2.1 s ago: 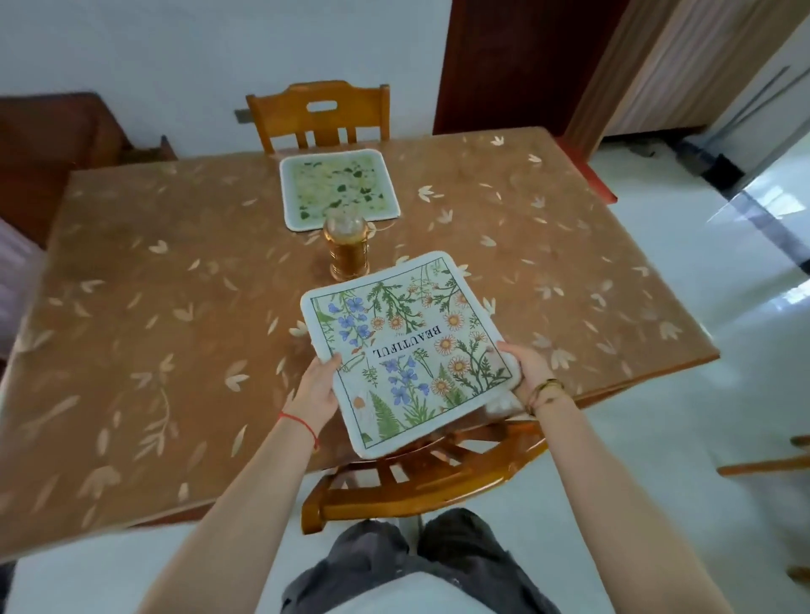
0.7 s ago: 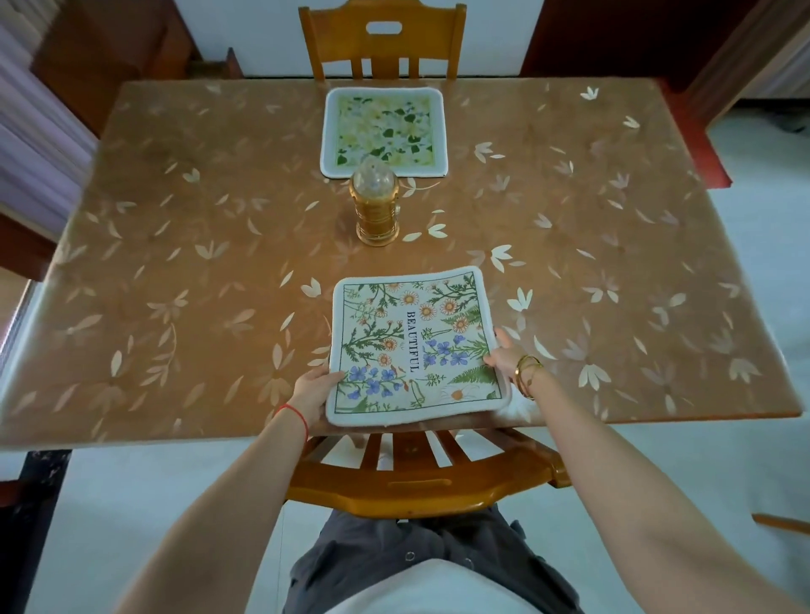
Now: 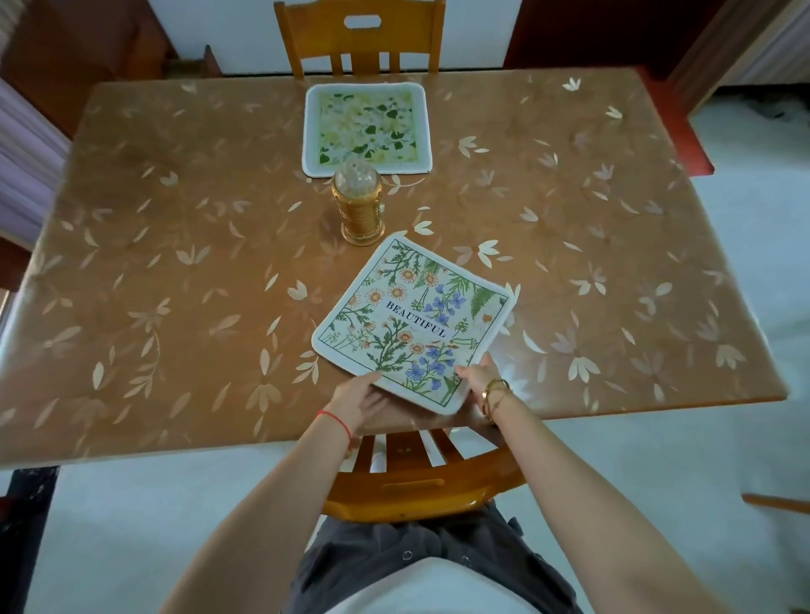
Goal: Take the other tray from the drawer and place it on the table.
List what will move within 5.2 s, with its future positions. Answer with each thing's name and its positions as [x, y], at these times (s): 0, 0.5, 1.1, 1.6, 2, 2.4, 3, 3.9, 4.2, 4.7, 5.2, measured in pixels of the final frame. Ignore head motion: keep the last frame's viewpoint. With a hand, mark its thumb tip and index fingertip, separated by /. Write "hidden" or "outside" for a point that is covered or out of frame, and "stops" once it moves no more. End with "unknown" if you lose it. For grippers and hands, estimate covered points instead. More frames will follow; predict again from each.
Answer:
floral tray printed BEAUTIFUL: [415, 319] [409, 334] stops
left hand: [387, 379]/[379, 377] [336, 384]/[327, 370] [330, 387]/[321, 374] [331, 385]/[321, 373] [344, 316]/[339, 279] [358, 283]/[357, 257] [354, 286]/[344, 261] [351, 352]/[332, 326] [361, 393]/[339, 353] [337, 415]/[321, 370] [342, 382]/[343, 366]
right hand: [457, 373]/[465, 356] [476, 348]/[476, 337] [485, 356]/[488, 358] [484, 345]/[486, 342] [446, 295]/[451, 273] [422, 280]/[425, 260] [442, 282]/[453, 260] [464, 339]/[482, 313] [449, 385]/[483, 336] [490, 391]/[499, 347] [490, 347]/[477, 351]

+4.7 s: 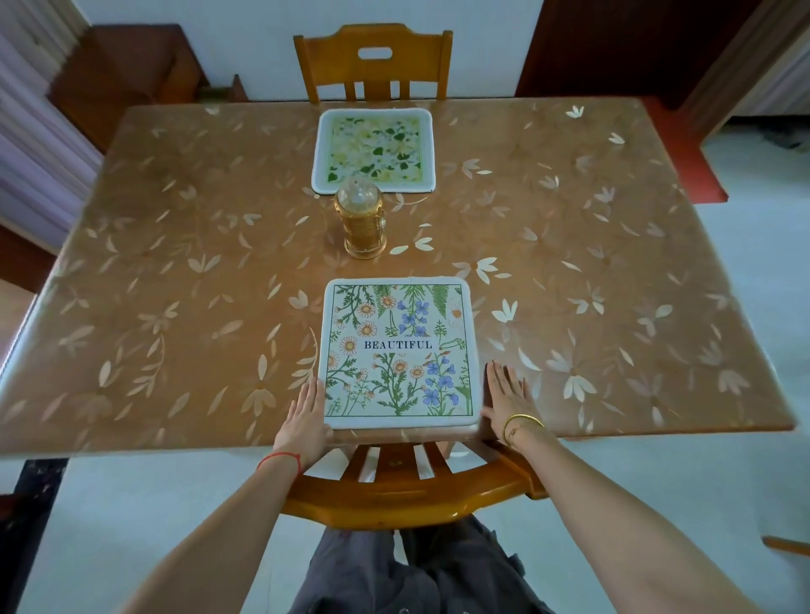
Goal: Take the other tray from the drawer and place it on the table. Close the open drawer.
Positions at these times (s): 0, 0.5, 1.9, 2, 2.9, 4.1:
left hand: [329, 422]/[315, 377] [333, 388]/[335, 372] outside outside outside outside
right hand: [482, 405]/[493, 362] [480, 360]/[469, 364] outside outside outside outside

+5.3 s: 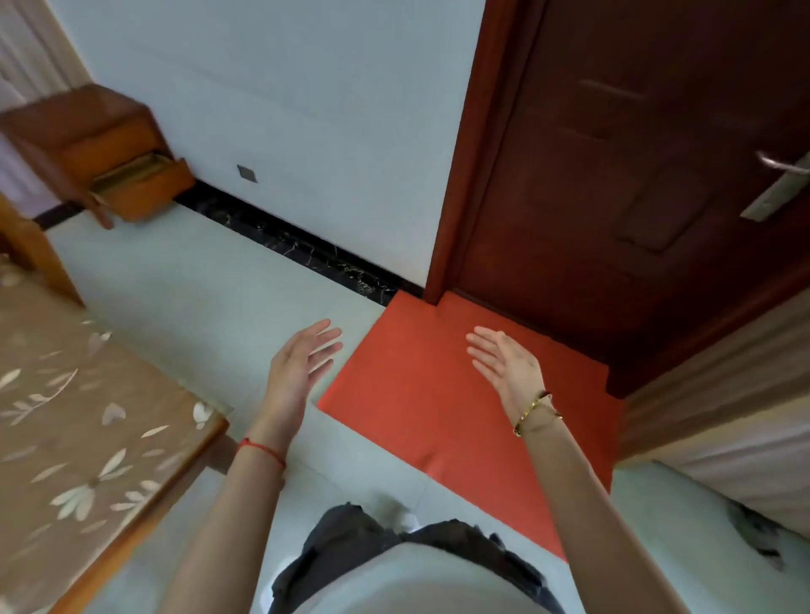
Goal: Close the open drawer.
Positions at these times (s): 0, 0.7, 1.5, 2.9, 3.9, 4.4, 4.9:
left hand: [317, 336]/[334, 324] [245, 214]/[255, 210] [160, 129]/[166, 127] [28, 42]/[38, 48] [70, 130]/[79, 135] [113, 179]/[119, 182] [127, 190]/[129, 195]
right hand: [495, 332]/[472, 332] [367, 189]/[355, 195] [252, 101]/[245, 112] [112, 34]/[108, 44] [135, 124]/[135, 133] [162, 165]/[162, 172] [166, 165]/[170, 174]

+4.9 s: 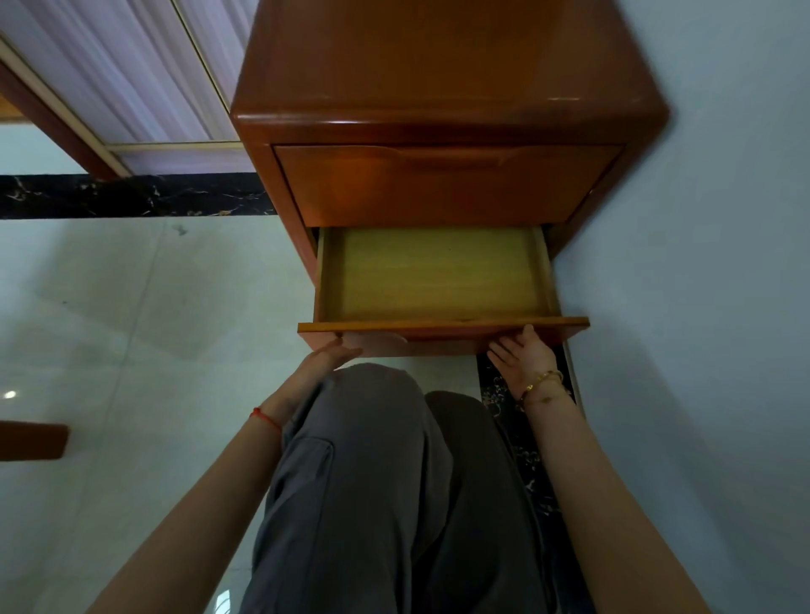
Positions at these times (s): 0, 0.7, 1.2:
wooden nightstand drawer with yellowish interior: [439, 299] [436, 271] [431, 251]
left hand: [358, 348]/[359, 346] [362, 293]/[362, 278] [367, 264]/[362, 234]
right hand: [523, 326]/[510, 335] [518, 279]/[506, 285] [510, 242]/[501, 245]

